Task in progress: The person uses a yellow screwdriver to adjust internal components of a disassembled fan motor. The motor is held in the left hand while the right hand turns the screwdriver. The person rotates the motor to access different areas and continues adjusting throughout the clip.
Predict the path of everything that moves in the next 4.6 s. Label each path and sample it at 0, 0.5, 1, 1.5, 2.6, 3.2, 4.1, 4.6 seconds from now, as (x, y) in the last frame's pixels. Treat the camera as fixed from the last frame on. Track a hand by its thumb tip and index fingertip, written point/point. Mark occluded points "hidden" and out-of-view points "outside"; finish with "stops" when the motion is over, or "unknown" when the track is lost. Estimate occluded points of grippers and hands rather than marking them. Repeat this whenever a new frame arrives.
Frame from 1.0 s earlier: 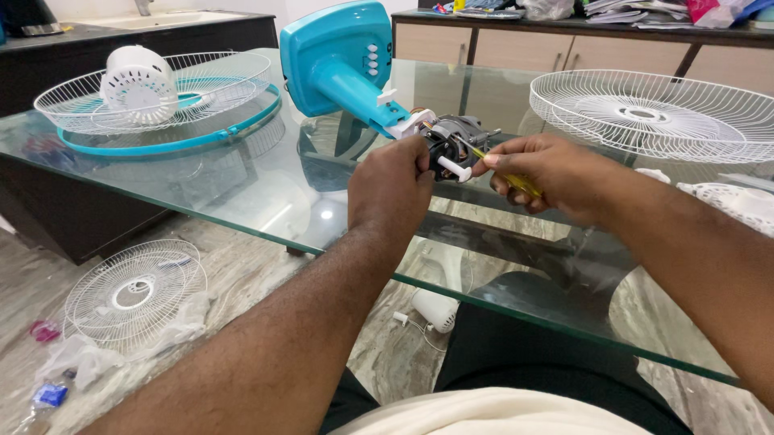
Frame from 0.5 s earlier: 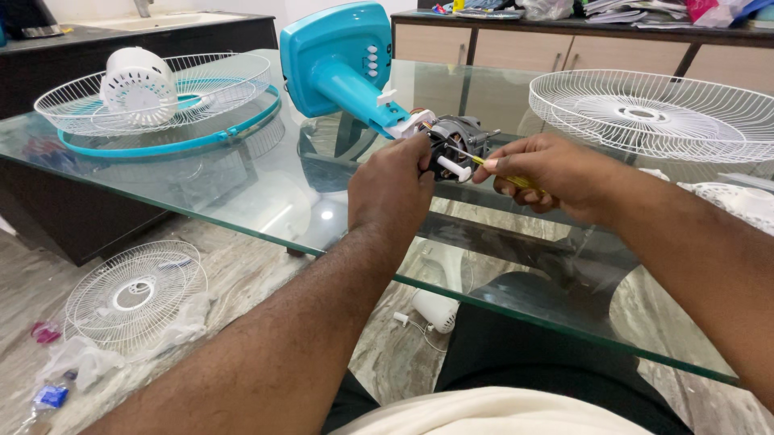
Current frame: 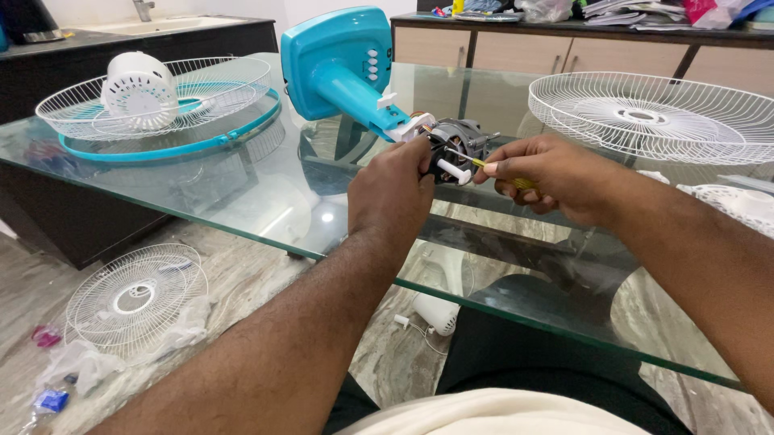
right hand: (488, 172)/(480, 182) (486, 173)/(481, 183) (482, 177)/(495, 161) (488, 154)/(489, 168) (488, 159)/(480, 188) (484, 173)/(496, 172) (484, 168)/(484, 180) (481, 178)/(477, 188)

